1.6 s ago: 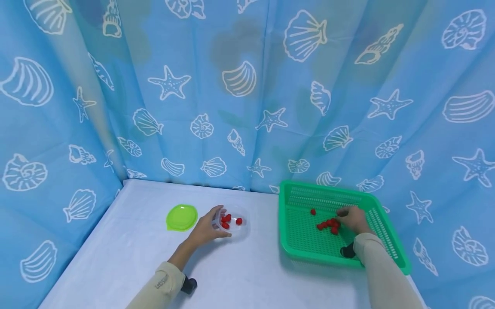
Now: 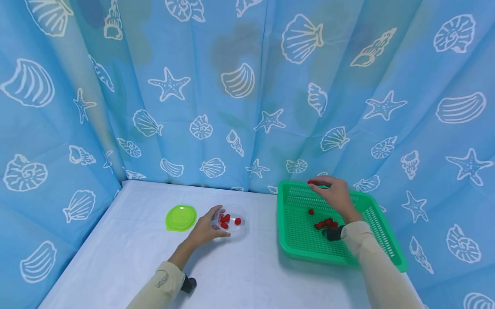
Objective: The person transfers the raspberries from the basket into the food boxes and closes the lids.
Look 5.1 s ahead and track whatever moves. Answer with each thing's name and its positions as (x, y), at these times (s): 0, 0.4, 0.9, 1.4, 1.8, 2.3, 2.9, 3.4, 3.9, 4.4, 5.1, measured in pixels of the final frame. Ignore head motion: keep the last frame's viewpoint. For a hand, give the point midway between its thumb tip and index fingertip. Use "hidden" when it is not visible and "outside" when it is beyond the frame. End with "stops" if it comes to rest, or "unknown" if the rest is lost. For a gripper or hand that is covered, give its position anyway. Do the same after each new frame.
red raspberry: (310, 182) (291, 181) (259, 186) (242, 204) (237, 211) (233, 216) (229, 217) (228, 218) (232, 228) stops
right hand: (310, 183) (292, 180) (261, 186) (244, 201) (239, 209) (235, 211) (231, 213) (230, 214) (263, 186) (311, 186) (329, 213)

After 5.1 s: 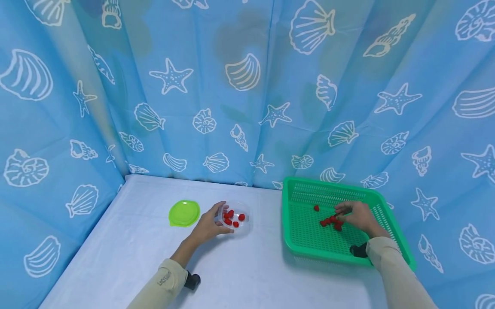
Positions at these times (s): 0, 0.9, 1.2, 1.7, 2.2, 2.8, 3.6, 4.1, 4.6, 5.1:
red raspberry: (333, 220) (331, 219) (328, 216) (321, 208) (319, 207) (317, 195) (293, 183) (266, 179) (245, 186) (234, 199)
right hand: (335, 210) (331, 214) (326, 213) (320, 208) (320, 206) (317, 195) (295, 183) (270, 180) (249, 186) (238, 197)

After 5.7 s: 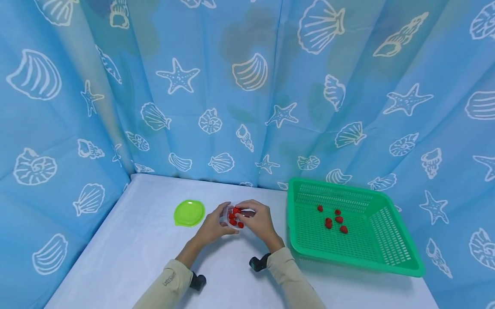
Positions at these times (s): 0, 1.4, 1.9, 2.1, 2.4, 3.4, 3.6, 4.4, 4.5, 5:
red raspberry: (237, 210) (234, 218) (237, 225) stops
red raspberry: (339, 219) (339, 219) (339, 219) (339, 219) (339, 219) (339, 219) (339, 219) (339, 216) (338, 213) (329, 192)
right hand: (240, 207) (237, 215) (245, 205) (261, 192) (295, 179) (338, 209) (338, 213) (338, 213) (338, 209) (329, 192)

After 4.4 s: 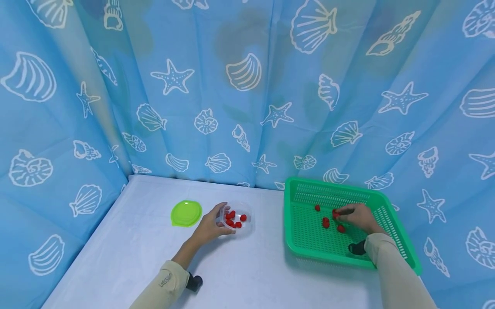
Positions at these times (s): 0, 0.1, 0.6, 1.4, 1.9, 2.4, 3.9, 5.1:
red raspberry: (336, 215) (335, 212) (324, 191) (288, 182) (259, 193) (246, 206) (241, 215) (242, 224)
right hand: (336, 213) (335, 209) (325, 191) (291, 183) (262, 193) (249, 204) (240, 212) (319, 178)

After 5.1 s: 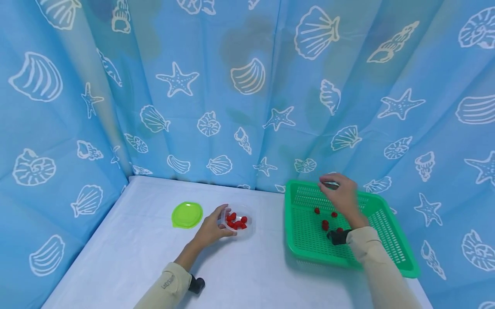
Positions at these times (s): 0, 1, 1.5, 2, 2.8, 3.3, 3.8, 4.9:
red raspberry: (334, 215) (334, 215) (334, 215) (333, 211) (314, 181) (280, 183) (251, 194) (241, 219)
right hand: (320, 180) (335, 210) (333, 211) (332, 206) (313, 180) (283, 183) (255, 192) (240, 214)

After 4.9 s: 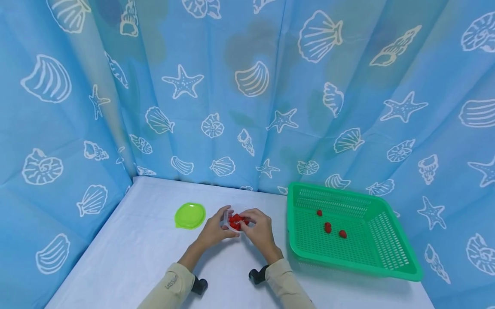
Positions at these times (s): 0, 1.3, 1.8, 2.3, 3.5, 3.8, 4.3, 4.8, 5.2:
red raspberry: (327, 225) (327, 225) (327, 225) (327, 225) (327, 225) (327, 223) (325, 208) (311, 194) (292, 193)
right hand: (243, 215) (268, 191) (321, 187) (328, 211) (327, 220) (327, 220) (325, 205) (312, 193) (295, 192)

